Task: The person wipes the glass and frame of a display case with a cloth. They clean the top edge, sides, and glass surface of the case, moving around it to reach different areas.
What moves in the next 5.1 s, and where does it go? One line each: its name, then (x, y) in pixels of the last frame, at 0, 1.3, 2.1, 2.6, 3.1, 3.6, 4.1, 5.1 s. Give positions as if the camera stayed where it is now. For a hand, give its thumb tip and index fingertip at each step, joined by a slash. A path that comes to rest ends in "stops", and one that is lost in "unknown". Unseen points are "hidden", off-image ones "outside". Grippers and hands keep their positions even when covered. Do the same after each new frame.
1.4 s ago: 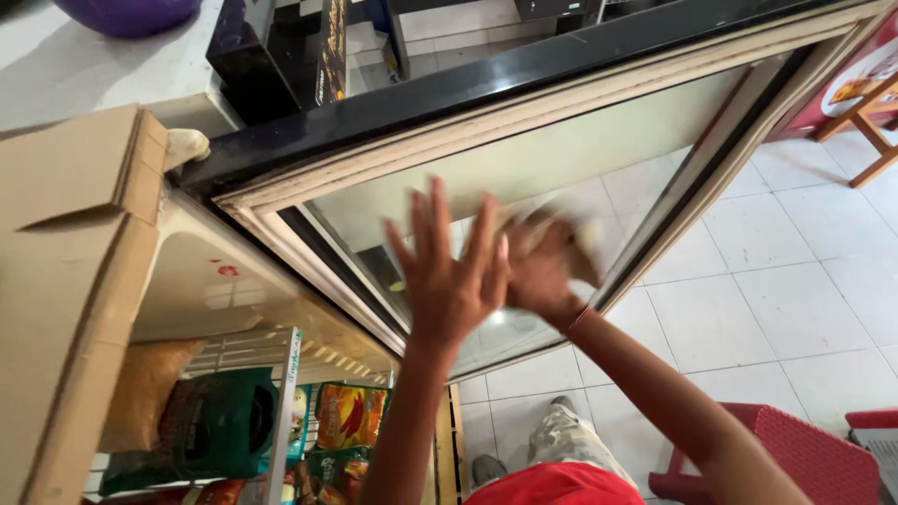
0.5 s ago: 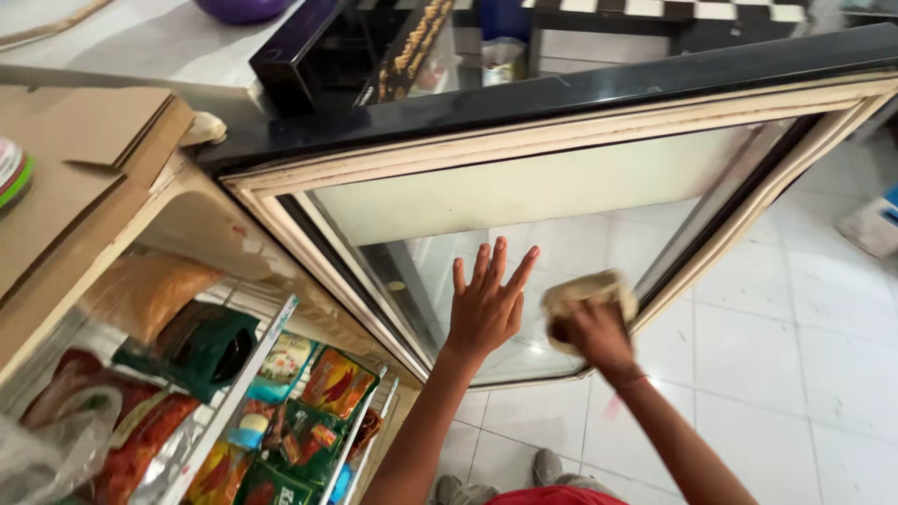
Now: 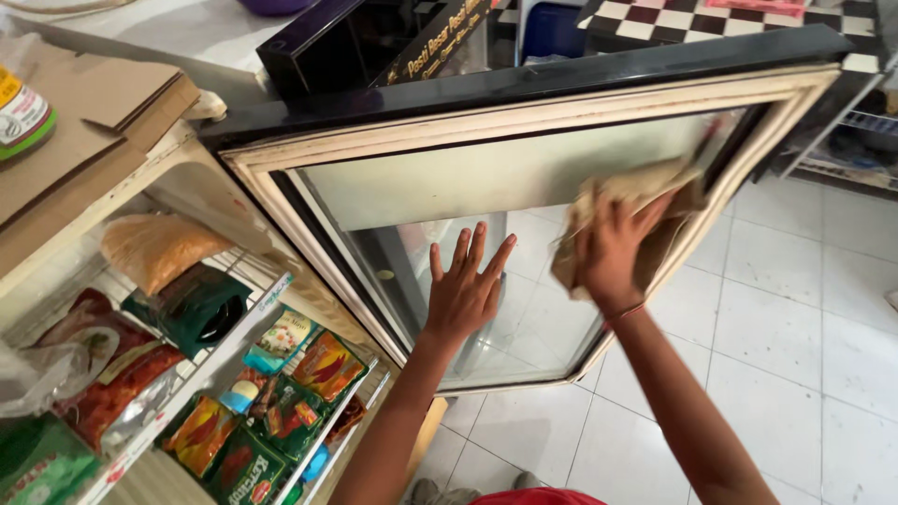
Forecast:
beige cleaning cloth: (631, 222) (486, 254) (389, 367) (594, 305) (570, 309) (563, 326) (497, 288) (511, 338)
left hand: (494, 271)/(512, 238) (359, 329)/(351, 301) (264, 396)/(262, 381) (360, 370)/(352, 342) (473, 324)/(455, 292) (476, 323)/(459, 292) (416, 358)/(399, 325) (323, 359)/(288, 315)
right hand: (574, 230)/(591, 192) (463, 291)/(449, 257) (381, 368)/(349, 355) (525, 292)/(560, 269) (512, 308)/(532, 284) (535, 327)/(545, 300) (484, 312)/(481, 302) (487, 331)/(557, 336)

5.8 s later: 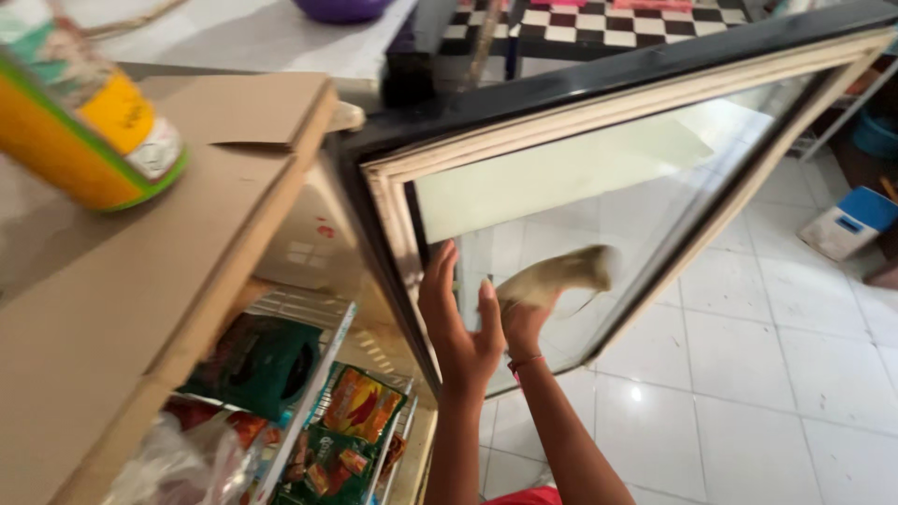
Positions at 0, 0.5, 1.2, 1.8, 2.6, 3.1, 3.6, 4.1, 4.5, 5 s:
beige cleaning cloth: (554, 278) (481, 273) (537, 311) (674, 186) (704, 148) (677, 164) (647, 177) (612, 169) (504, 286) (437, 249)
left hand: (482, 288)/(449, 255) (482, 303)/(442, 265) (547, 232)/(539, 196) (573, 206)/(562, 186) (625, 173)/(614, 151) (636, 176)/(600, 153) (592, 187)/(554, 173) (527, 222)/(511, 205) (453, 254)/(454, 235) (402, 281)/(399, 266)
right hand: (513, 278)/(526, 273) (463, 298)/(479, 264) (491, 301)/(497, 271) (655, 194)/(684, 163) (672, 158)/(682, 134) (649, 181)/(649, 168) (615, 201)/(615, 184) (588, 187)/(605, 166) (458, 302)/(455, 276) (415, 284)/(410, 254)

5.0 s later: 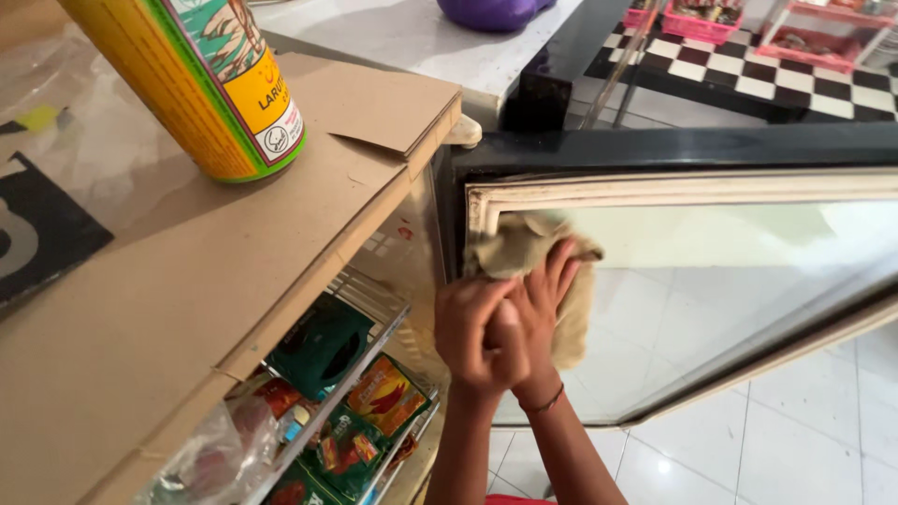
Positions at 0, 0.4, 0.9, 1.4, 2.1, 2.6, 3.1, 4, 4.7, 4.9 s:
beige cleaning cloth: (536, 267) (530, 362) (523, 344) (809, 218) (892, 208) (823, 271) (761, 315) (723, 302) (691, 305) (684, 297)
left hand: (500, 303)/(504, 284) (489, 294)/(494, 268) (536, 313)/(520, 265) (611, 286)/(592, 233) (750, 266)/(730, 217) (780, 245)/(759, 199) (778, 246)/(757, 204) (684, 274)/(655, 245) (641, 284)/(607, 258) (620, 290)/(598, 264)
right hand: (498, 300)/(502, 263) (502, 372)/(508, 358) (483, 331)/(502, 304) (768, 239)/(824, 212) (865, 227)/outside (780, 272)/(789, 257) (730, 314)/(739, 302) (699, 322)/(702, 314) (660, 322)/(659, 316) (643, 315)/(636, 303)

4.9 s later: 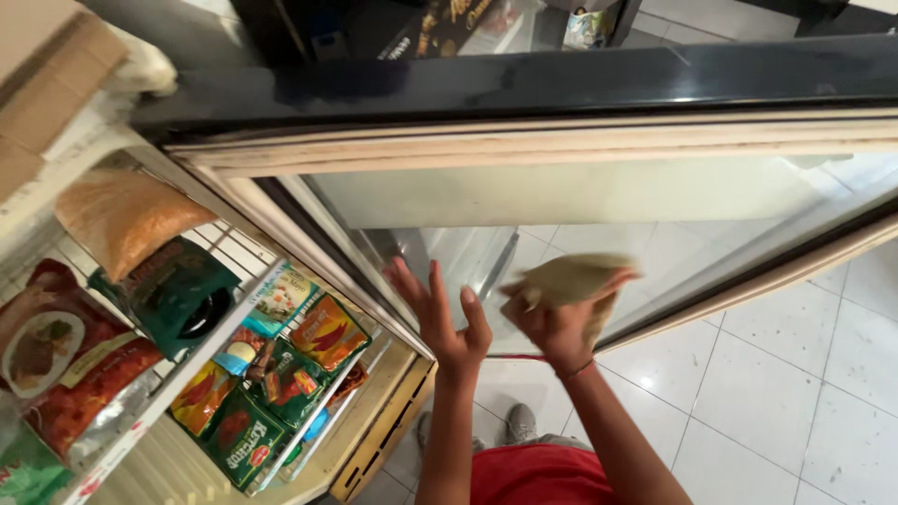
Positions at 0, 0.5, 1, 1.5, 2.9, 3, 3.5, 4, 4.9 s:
beige cleaning cloth: (572, 285) (528, 314) (376, 323) (399, 327) (686, 258) (723, 273) (629, 294) (598, 307) (571, 331)
left hand: (466, 290)/(433, 263) (349, 344)/(333, 315) (256, 348)/(244, 316) (267, 365)/(251, 331) (536, 317)/(510, 255) (552, 316)/(531, 267) (568, 316)/(558, 277) (558, 319)/(542, 283) (484, 347)/(449, 313)
right hand: (526, 303)/(521, 289) (473, 326)/(481, 313) (353, 344)/(356, 315) (371, 337)/(375, 314) (637, 272)/(671, 247) (665, 281)/(705, 261) (600, 291)/(618, 276) (575, 308)/(586, 296) (556, 340)/(565, 320)

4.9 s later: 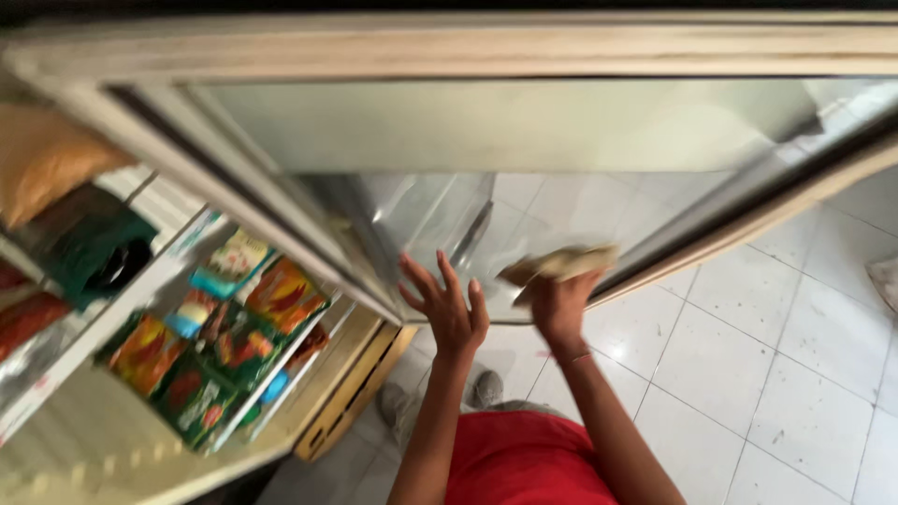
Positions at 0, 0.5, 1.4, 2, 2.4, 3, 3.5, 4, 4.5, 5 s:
beige cleaning cloth: (558, 267) (427, 285) (400, 282) (359, 259) (344, 189) (320, 183) (413, 213) (516, 197) (580, 187) (541, 250)
left hand: (473, 281)/(437, 248) (342, 308)/(320, 281) (313, 295)/(292, 268) (283, 300)/(264, 260) (180, 279)/(202, 215) (254, 232)/(255, 198) (271, 234)/(259, 190) (380, 245)/(368, 187) (471, 260)/(462, 199) (484, 265)/(476, 205)
right hand: (543, 276)/(552, 256) (421, 306)/(424, 297) (386, 296)/(380, 282) (332, 288)/(332, 263) (293, 220)/(338, 181) (296, 219)/(313, 165) (406, 210)/(465, 180) (497, 198)/(578, 172) (555, 191)/(632, 158) (502, 242)/(523, 219)

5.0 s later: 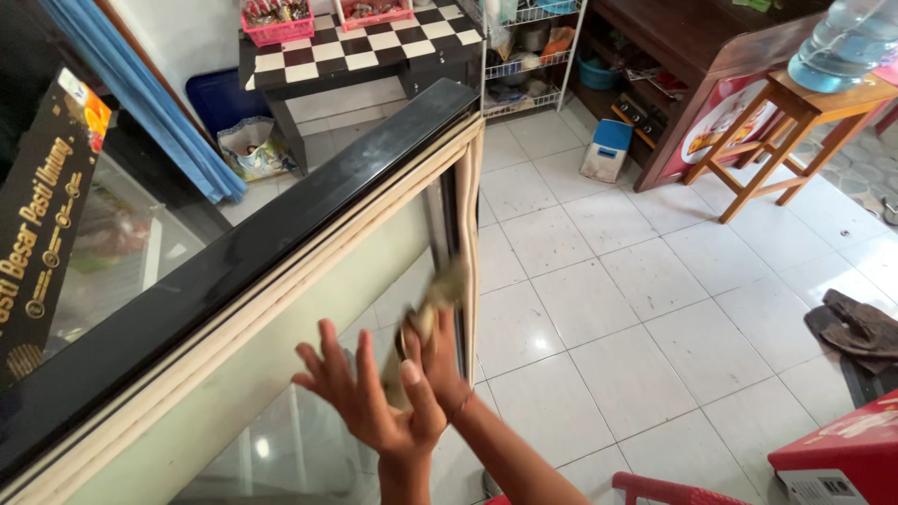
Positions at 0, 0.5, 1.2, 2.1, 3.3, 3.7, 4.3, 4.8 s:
beige cleaning cloth: (428, 320) (418, 286) (450, 248) (457, 307) (433, 259) (459, 275) (255, 476) (195, 485)
left hand: (402, 365)/(361, 330) (410, 364)/(372, 332) (434, 372)/(391, 339) (430, 356)/(381, 325) (390, 356)/(349, 333) (301, 438)/(239, 430) outside outside
right hand: (396, 338)/(397, 310) (408, 304)/(420, 263) (455, 263)/(473, 225) (446, 302)/(452, 275) (437, 290)/(440, 263) (439, 298)/(457, 275) outside/(235, 497) outside

